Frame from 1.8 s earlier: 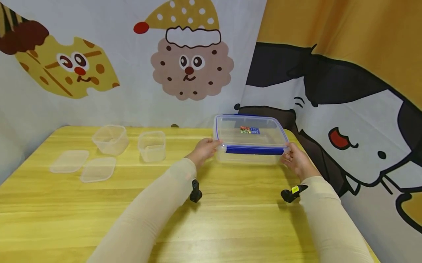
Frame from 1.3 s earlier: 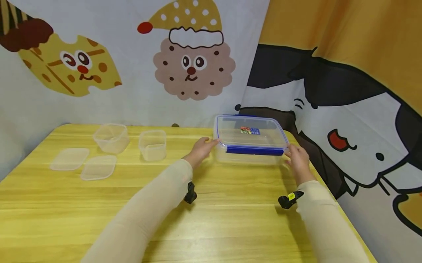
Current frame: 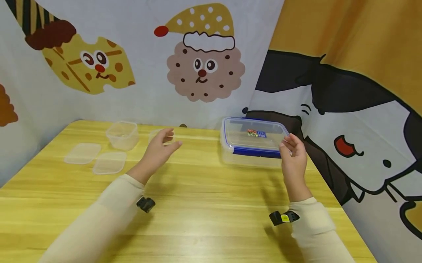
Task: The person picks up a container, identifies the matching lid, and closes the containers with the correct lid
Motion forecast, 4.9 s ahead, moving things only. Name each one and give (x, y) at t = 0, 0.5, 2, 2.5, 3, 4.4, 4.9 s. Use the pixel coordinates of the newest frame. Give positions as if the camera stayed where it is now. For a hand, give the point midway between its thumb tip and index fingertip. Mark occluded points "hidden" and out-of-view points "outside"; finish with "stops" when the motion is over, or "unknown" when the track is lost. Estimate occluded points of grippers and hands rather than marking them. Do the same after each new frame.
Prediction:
small clear plastic container: (162, 144) (162, 144) (162, 144) (162, 144) (162, 144) (165, 143) (171, 140)
left hand: (178, 134) (153, 132) (146, 137) (147, 139) (148, 140) (152, 139) (158, 137)
right hand: (288, 139) (255, 132) (193, 131) (184, 137) (178, 140) (177, 139) (184, 138)

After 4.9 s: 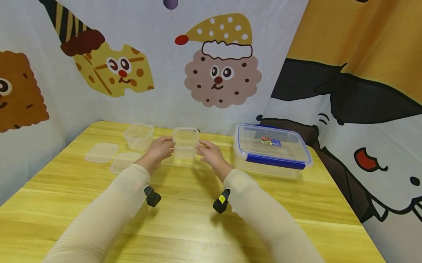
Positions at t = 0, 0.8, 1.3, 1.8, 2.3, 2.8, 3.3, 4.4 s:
small clear plastic container: (186, 143) (200, 149) (206, 160) (209, 169) (212, 176) (214, 180) stops
left hand: (174, 140) (187, 147) (194, 159) (198, 168) (201, 175) (203, 178) stops
right hand: (198, 142) (214, 150) (221, 162) (224, 171) (227, 179) (229, 183) (230, 185) (235, 172)

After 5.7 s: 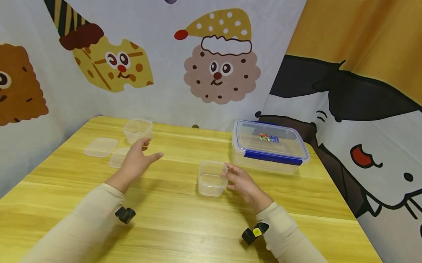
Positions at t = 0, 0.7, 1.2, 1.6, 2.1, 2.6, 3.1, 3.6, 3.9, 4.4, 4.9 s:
left hand: (156, 146) (126, 140) (119, 143) (118, 146) (118, 151) (116, 156) (119, 157) stops

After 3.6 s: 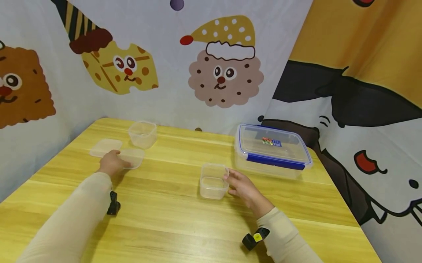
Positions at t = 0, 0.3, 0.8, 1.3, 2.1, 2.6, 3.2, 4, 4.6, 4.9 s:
small translucent square lid: (131, 159) (131, 159) (131, 158) (131, 158) (134, 158) (135, 157) (136, 156) (142, 151) (162, 150) (173, 150)
right hand: (227, 174) (226, 175) (226, 174) (226, 175) (226, 175) (226, 175) (228, 174) (231, 173) (236, 171) (237, 168)

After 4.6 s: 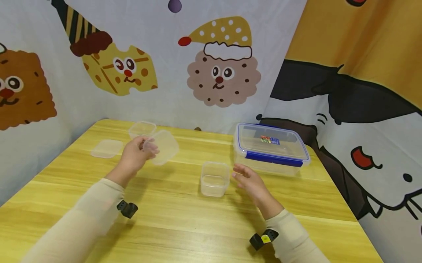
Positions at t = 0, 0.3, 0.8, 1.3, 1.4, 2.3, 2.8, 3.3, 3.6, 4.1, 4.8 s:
small translucent square lid: (162, 148) (173, 148) (183, 148) (195, 147) (197, 147) (212, 151) (213, 157) (212, 158) (212, 158) (218, 157) (218, 160)
left hand: (154, 145) (167, 146) (179, 147) (189, 148) (191, 148) (204, 151) (206, 158) (204, 161) (201, 159) (198, 153) (206, 150)
right hand: (235, 169) (236, 166) (234, 159) (228, 156) (227, 156) (222, 149) (221, 154) (221, 156) (222, 155) (230, 155) (230, 158)

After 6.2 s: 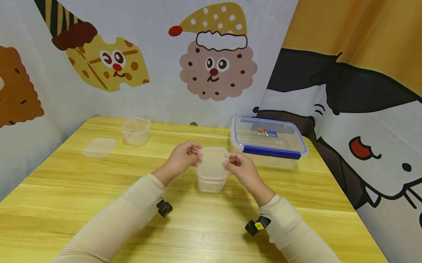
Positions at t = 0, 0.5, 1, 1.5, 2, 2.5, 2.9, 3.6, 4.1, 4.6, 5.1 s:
left hand: (203, 154) (204, 155) (203, 156) (203, 156) (203, 157) (203, 158) (203, 159) (203, 161) (204, 157) (205, 164) (206, 166)
right hand: (226, 161) (225, 163) (225, 164) (226, 164) (225, 164) (225, 165) (225, 165) (225, 164) (226, 163) (223, 169) (221, 169)

